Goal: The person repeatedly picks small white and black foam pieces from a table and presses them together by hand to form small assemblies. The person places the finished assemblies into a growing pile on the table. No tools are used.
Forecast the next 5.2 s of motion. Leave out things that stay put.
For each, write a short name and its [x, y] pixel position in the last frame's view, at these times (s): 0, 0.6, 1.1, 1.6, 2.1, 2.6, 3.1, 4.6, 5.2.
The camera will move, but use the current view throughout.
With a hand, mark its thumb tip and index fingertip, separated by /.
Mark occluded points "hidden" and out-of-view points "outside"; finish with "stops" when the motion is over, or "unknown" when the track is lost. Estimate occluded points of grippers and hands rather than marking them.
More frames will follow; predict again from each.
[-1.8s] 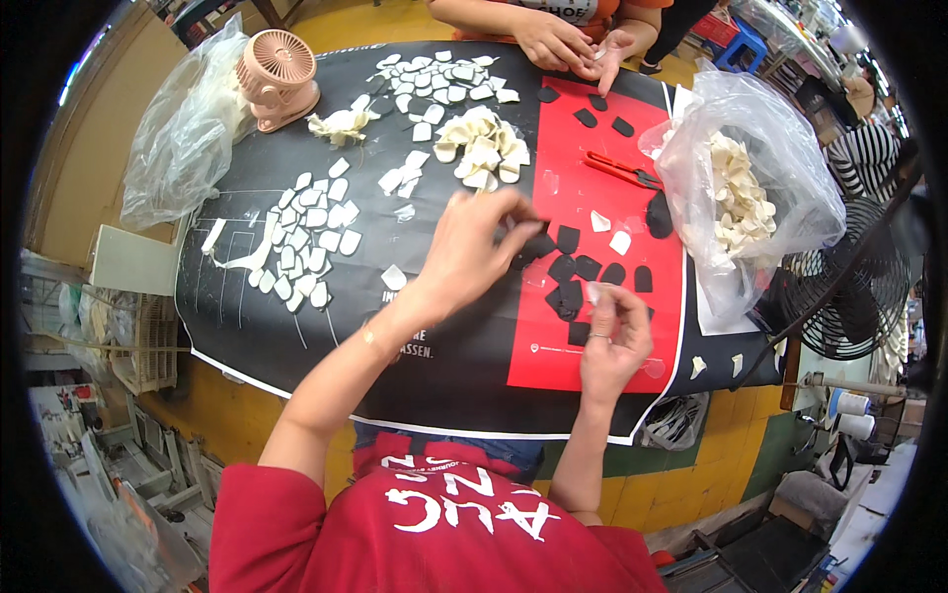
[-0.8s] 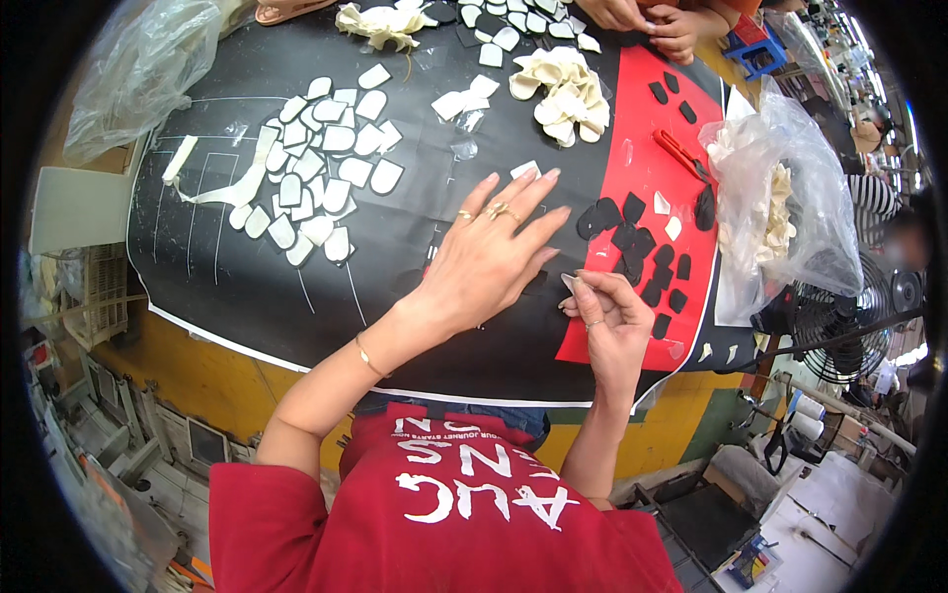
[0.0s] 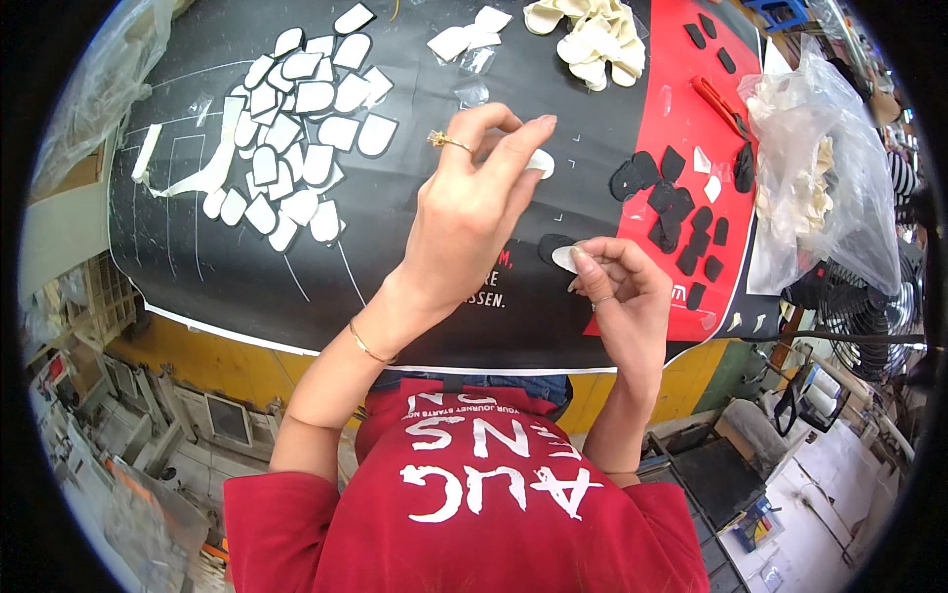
white foam piece: [567, 258] [559, 257] [557, 258] [554, 255] [554, 255] [554, 253] [553, 253] [546, 247] [420, 197]
black foam piece: [554, 249] [551, 255] [551, 259] [550, 258] [549, 257] [549, 254] [549, 256] [544, 249] [417, 202]
left hand: [517, 181]/[548, 136] [508, 287]/[531, 252] [510, 287]/[526, 250] unknown
right hand: [578, 257]/[579, 244] [568, 256]/[569, 248] [569, 252]/[569, 248] [565, 250]/[566, 246] [565, 250]/[565, 246] [564, 248]/[565, 246] [567, 247]/[567, 245] [566, 236]/[603, 222] [645, 227]/[653, 225]

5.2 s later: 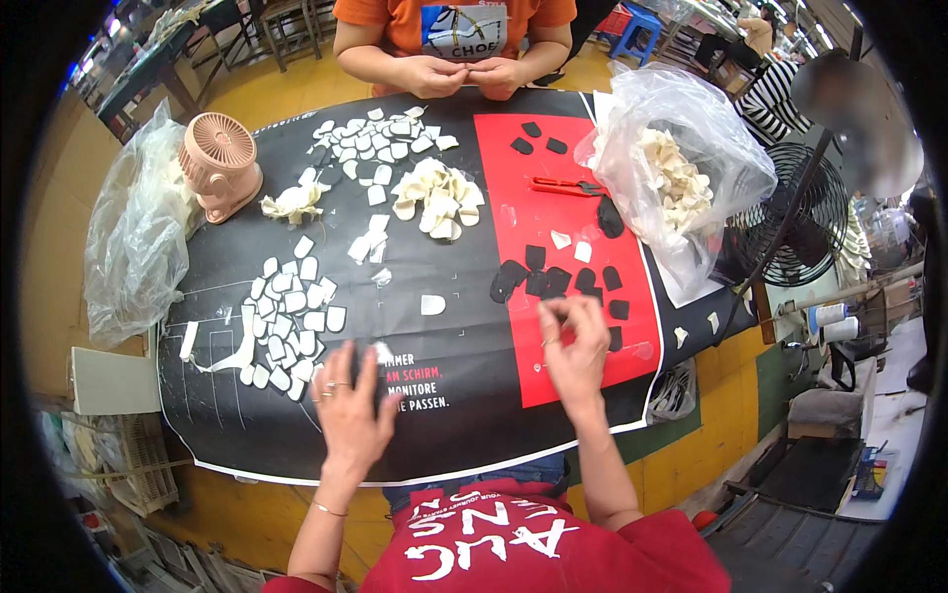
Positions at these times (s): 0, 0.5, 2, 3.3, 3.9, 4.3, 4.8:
white foam piece: [381, 353] [309, 340] hidden hidden hidden hidden hidden
black foam piece: [381, 357] [309, 343] hidden hidden hidden hidden hidden
white foam piece: [432, 304] [432, 304] [490, 360] [512, 414] [503, 388] [526, 344] [469, 347]
black foam piece: hidden [538, 258] [468, 349] [468, 349] [468, 349] [471, 351] [456, 347]
left hand: [400, 395]/[372, 349] [355, 368]/[311, 334] [475, 366]/[469, 344] [505, 418]/[493, 404] [501, 399]/[495, 389] [484, 395]/[473, 362] [450, 389]/[446, 359]
right hand: [539, 311]/[547, 306] [537, 248]/[547, 240] [508, 360]/[509, 348] [512, 437]/[520, 404] [514, 400]/[512, 385] [533, 351]/[533, 334] [478, 345]/[481, 339]

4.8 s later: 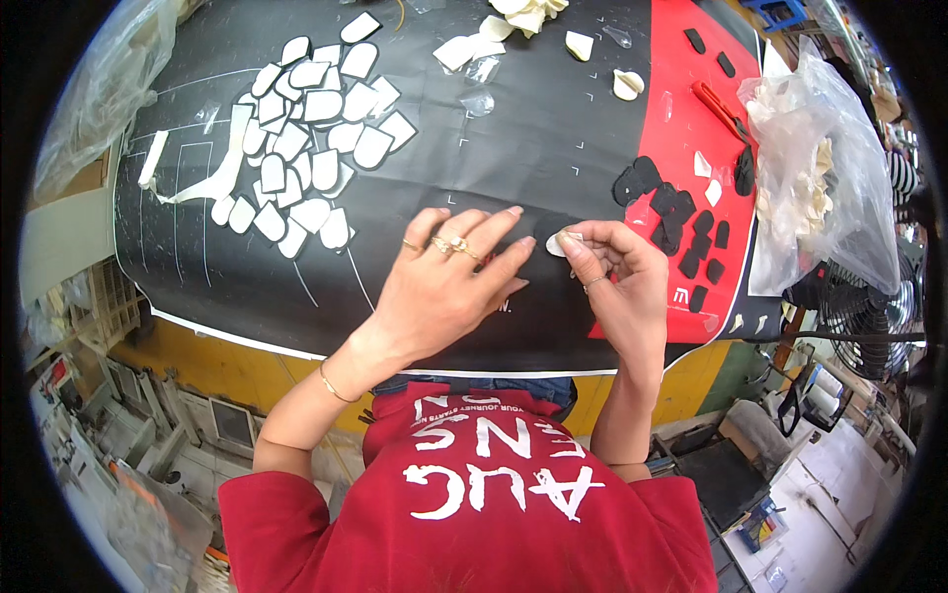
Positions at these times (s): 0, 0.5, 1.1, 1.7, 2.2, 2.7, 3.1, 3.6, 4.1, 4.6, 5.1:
white foam piece: [560, 243] [548, 236] [547, 235] [546, 235] [555, 230] [554, 233] [561, 238] [550, 223] stops
right hand: [566, 242]/[569, 233] [558, 233]/[560, 233] [558, 230]/[562, 231] [557, 230]/[561, 228] [556, 240]/[569, 238] [570, 233]/[577, 235] [571, 235]/[576, 237] [562, 220]/[573, 224] stops

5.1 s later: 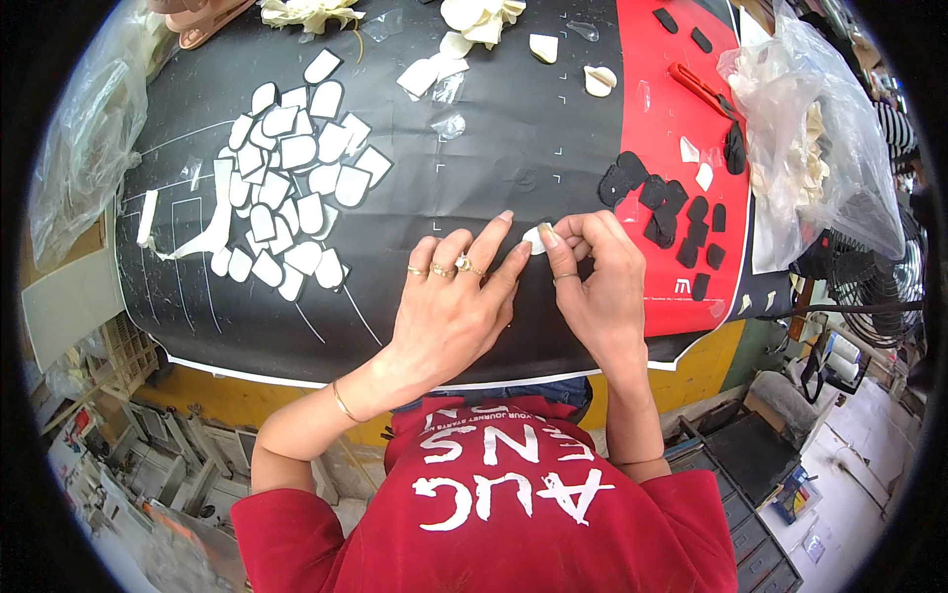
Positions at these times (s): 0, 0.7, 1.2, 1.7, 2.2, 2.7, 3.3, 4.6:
white foam piece: [536, 239] [541, 235] [542, 242] [482, 258] [270, 276] [304, 257] stops
black foam piece: [536, 240] [541, 237] [542, 245] [482, 260] [270, 281] [303, 260] stops
black foam piece: hidden hidden hidden [624, 171] [605, 170] [536, 194] [507, 245] hidden
white foam piece: [704, 176] [704, 176] [704, 176] [704, 176] [704, 176] [704, 176] [706, 173] [602, 254]
left hand: [496, 289]/[520, 249] [496, 284]/[517, 247] [498, 274]/[512, 245] [461, 283]/[460, 235] [386, 245]/[362, 201] [498, 268]/[504, 223] [496, 271]/[501, 231] [564, 281]/[586, 251]
right hand: [549, 234]/[561, 234] [558, 224]/[589, 206] [563, 224]/[579, 209] [495, 241]/[509, 226] [593, 186]/[618, 175] [579, 208]/[594, 196] [709, 182]/[739, 157] [591, 284]/[596, 272]

